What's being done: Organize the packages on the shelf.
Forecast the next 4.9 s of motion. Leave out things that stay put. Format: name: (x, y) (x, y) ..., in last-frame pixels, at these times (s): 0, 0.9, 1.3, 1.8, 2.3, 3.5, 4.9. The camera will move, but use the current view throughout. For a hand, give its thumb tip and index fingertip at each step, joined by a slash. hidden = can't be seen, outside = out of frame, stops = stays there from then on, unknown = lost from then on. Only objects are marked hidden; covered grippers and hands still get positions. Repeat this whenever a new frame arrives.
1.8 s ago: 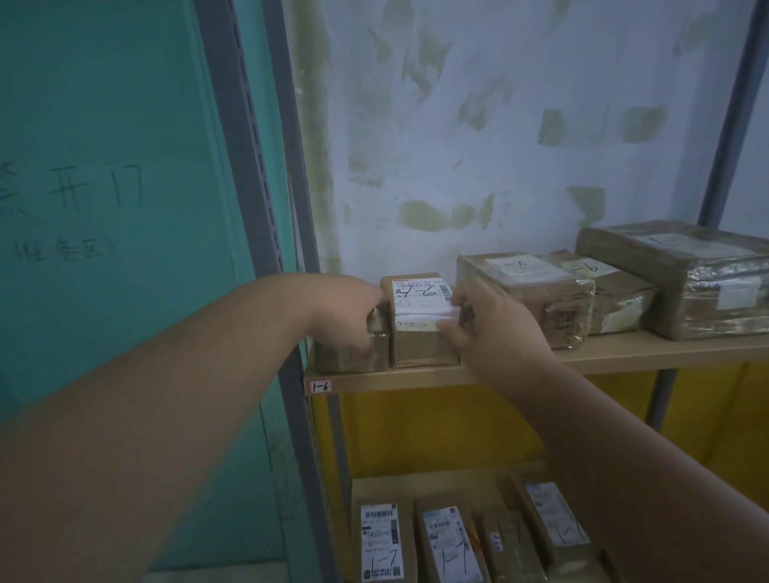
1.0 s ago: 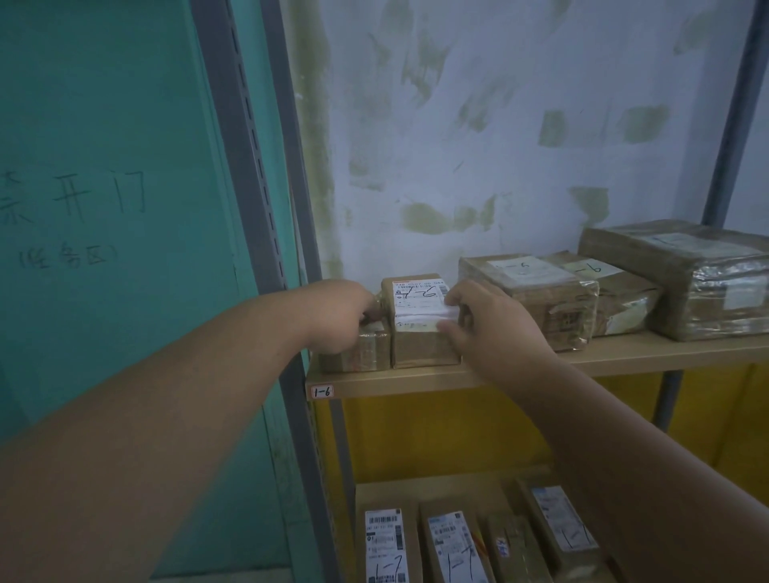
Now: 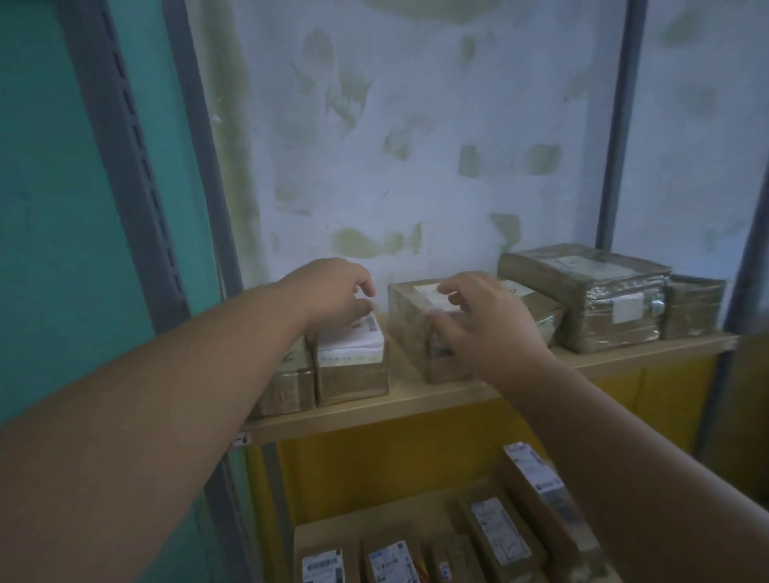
medium taped cardboard box: (423, 322) (446, 332) (427, 335) (426, 333) (416, 344) stops
crumpled brown parcel marked 1-6: (535, 309) (535, 309) (535, 309) (535, 309) (535, 309) (504, 307) (493, 325)
left hand: (374, 301)/(376, 291) (407, 299)/(400, 296) (393, 299)/(385, 297) (390, 299)/(386, 295) (460, 281)/(456, 275) (464, 293)/(472, 285) (464, 305)/(466, 291)
right hand: (432, 309)/(435, 287) (466, 323)/(472, 310) (454, 323)/(460, 308) (451, 320)/(458, 301) (544, 303)/(542, 279) (530, 311)/(534, 313) (517, 334)/(527, 321)

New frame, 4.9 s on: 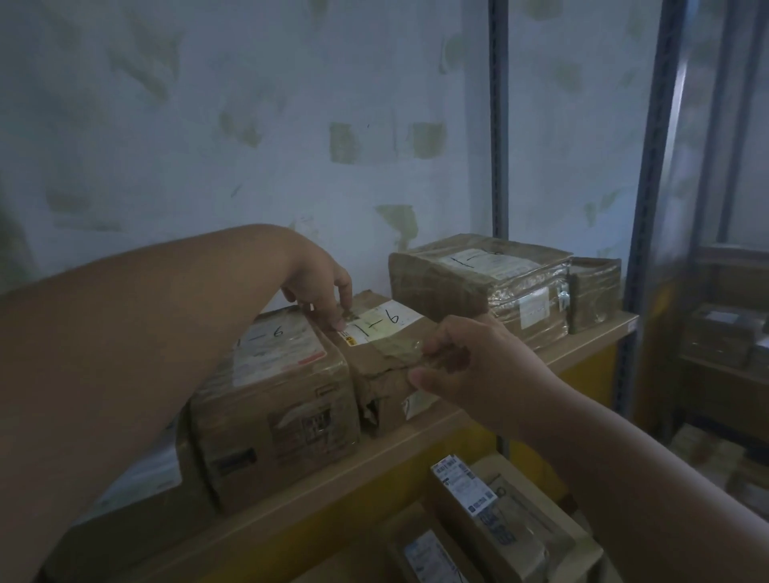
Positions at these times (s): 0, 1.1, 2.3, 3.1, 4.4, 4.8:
crumpled brown parcel marked 1-6: (382, 357) (339, 344) stops
narrow brown box with peeling label: (592, 291) (592, 291) (592, 291) (576, 265) (556, 284) (557, 283)
left hand: (345, 332)/(348, 311) (430, 263)/(424, 254) (420, 271)/(411, 262) (487, 238)/(470, 236) (463, 255)/(454, 253) (467, 254)/(461, 253)
right hand: (407, 376)/(419, 353) (531, 273)/(525, 258) (519, 278)/(518, 258) (617, 261)/(590, 268) (594, 281)/(589, 264) (594, 279)/(590, 265)

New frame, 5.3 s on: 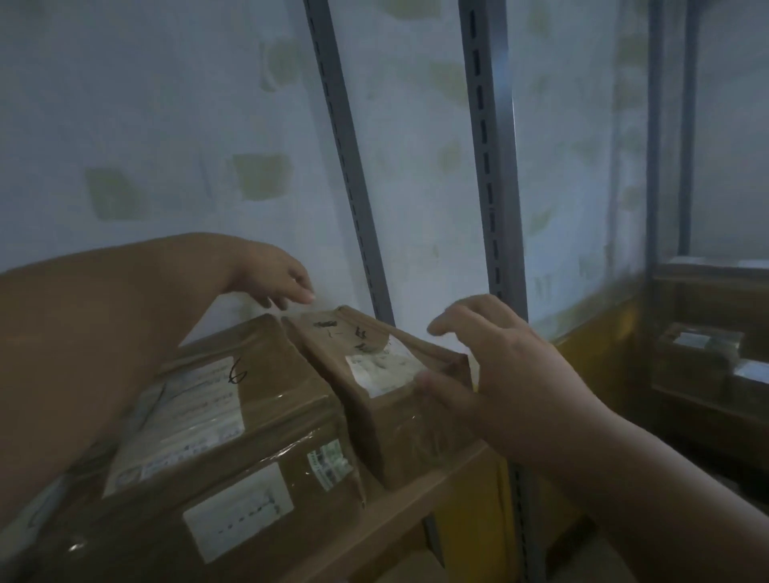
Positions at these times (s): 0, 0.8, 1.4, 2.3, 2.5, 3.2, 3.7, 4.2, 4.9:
left hand: (312, 299)/(309, 301) (227, 376)/(237, 349) unknown
right hand: (411, 374)/(416, 331) (250, 420)/(284, 337) unknown

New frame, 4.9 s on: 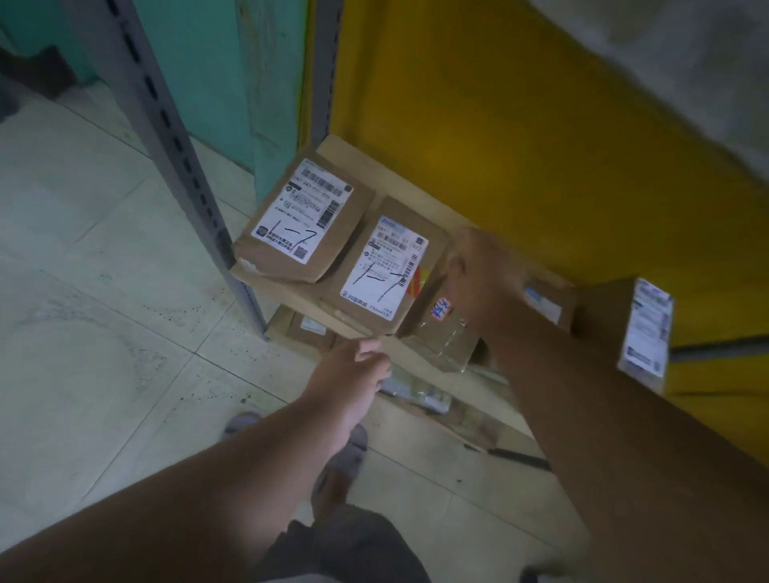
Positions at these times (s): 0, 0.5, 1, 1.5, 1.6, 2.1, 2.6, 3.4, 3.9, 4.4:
flat brown 1-7 box with blue-topped label: (543, 307) (543, 307) (543, 307) (543, 307) (543, 307) (533, 340) (530, 355) (525, 352) (521, 351) (510, 353)
left hand: (390, 363)/(381, 343) (436, 366)/(397, 332) (435, 377)/(407, 336) (444, 399)/(411, 355) (440, 402)/(417, 351) (481, 392)/(464, 375) (474, 391)/(448, 372) (429, 377)/(399, 345) (484, 403)/(460, 379) (489, 404)/(452, 381)
right hand: (459, 252)/(463, 230) (464, 291)/(470, 290) (445, 294)/(456, 280) (446, 300)/(456, 290) (445, 300)/(454, 290) (530, 289)/(543, 274) (520, 305)/(533, 295) (462, 315)/(467, 301) (537, 309)/(549, 299) (524, 313)/(533, 295)

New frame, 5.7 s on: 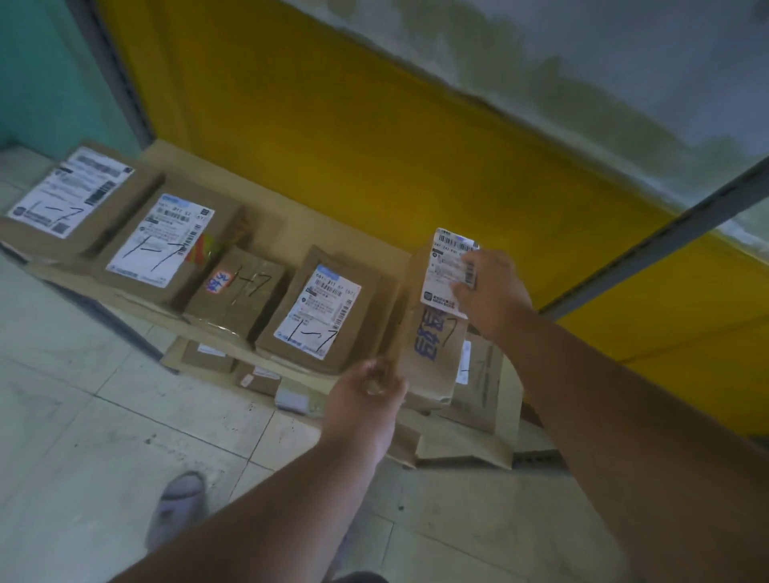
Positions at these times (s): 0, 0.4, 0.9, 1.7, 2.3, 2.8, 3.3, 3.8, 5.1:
tall brown box with blue characters: (435, 322) (423, 317) (412, 319) (412, 319) (412, 319) (412, 319) (412, 319) (412, 319) hidden
flat brown box with small barcode label: (476, 380) (476, 380) (476, 380) (474, 365) (467, 376) (463, 373) (466, 366) (466, 366) hidden
left hand: (405, 376)/(394, 361) (380, 368)/(383, 366) (377, 373)/(359, 375) (452, 433)/(428, 410) (434, 427)/(425, 410) (437, 435)/(427, 414) (345, 499)/(336, 471) (5, 459)/(32, 422) (188, 372)/(195, 359)
right hand: (455, 281)/(465, 256) (443, 262)/(463, 231) (461, 274)/(480, 247) (491, 345)/(492, 314) (469, 361)/(486, 326) (474, 361)/(486, 329) (434, 415)/(454, 368) (44, 433)/(105, 375) (224, 348)/(232, 343)

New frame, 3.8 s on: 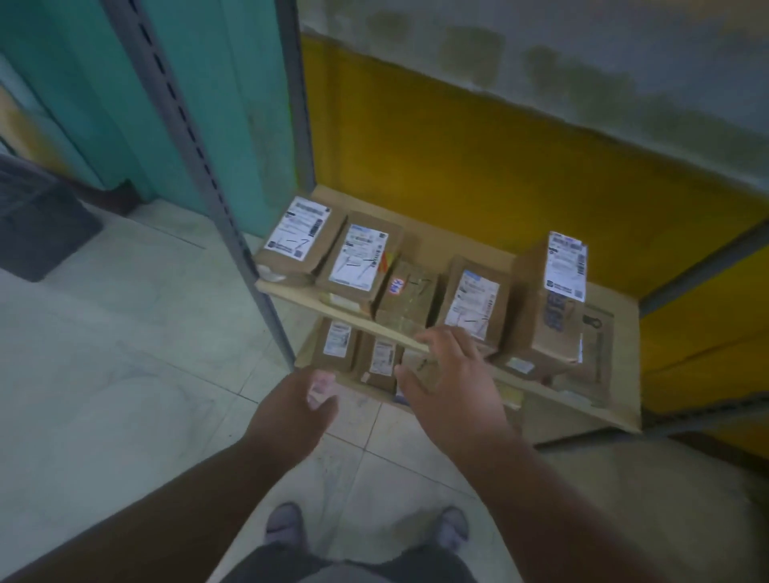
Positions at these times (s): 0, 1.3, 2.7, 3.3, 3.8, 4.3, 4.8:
flat brown 1-8 mailer box with small sticker: (381, 359) (381, 359) (372, 362) (368, 361) (363, 360) (360, 361) (376, 373)
white and blue box with yellow tape: (438, 390) (438, 390) (438, 390) (438, 390) (438, 390) (438, 390) (414, 379)
left hand: (334, 394)/(333, 375) (319, 370)/(322, 359) (344, 386)/(348, 374) (344, 380)/(356, 368) (339, 378)/(349, 366) (346, 380)/(354, 368) (393, 376)/(392, 374)
right hand: (399, 364)/(413, 334) (344, 350)/(348, 346) (379, 341)/(381, 340) (380, 343)/(380, 344) (379, 342)/(381, 331) (374, 345)/(379, 335) (433, 382)/(446, 371)

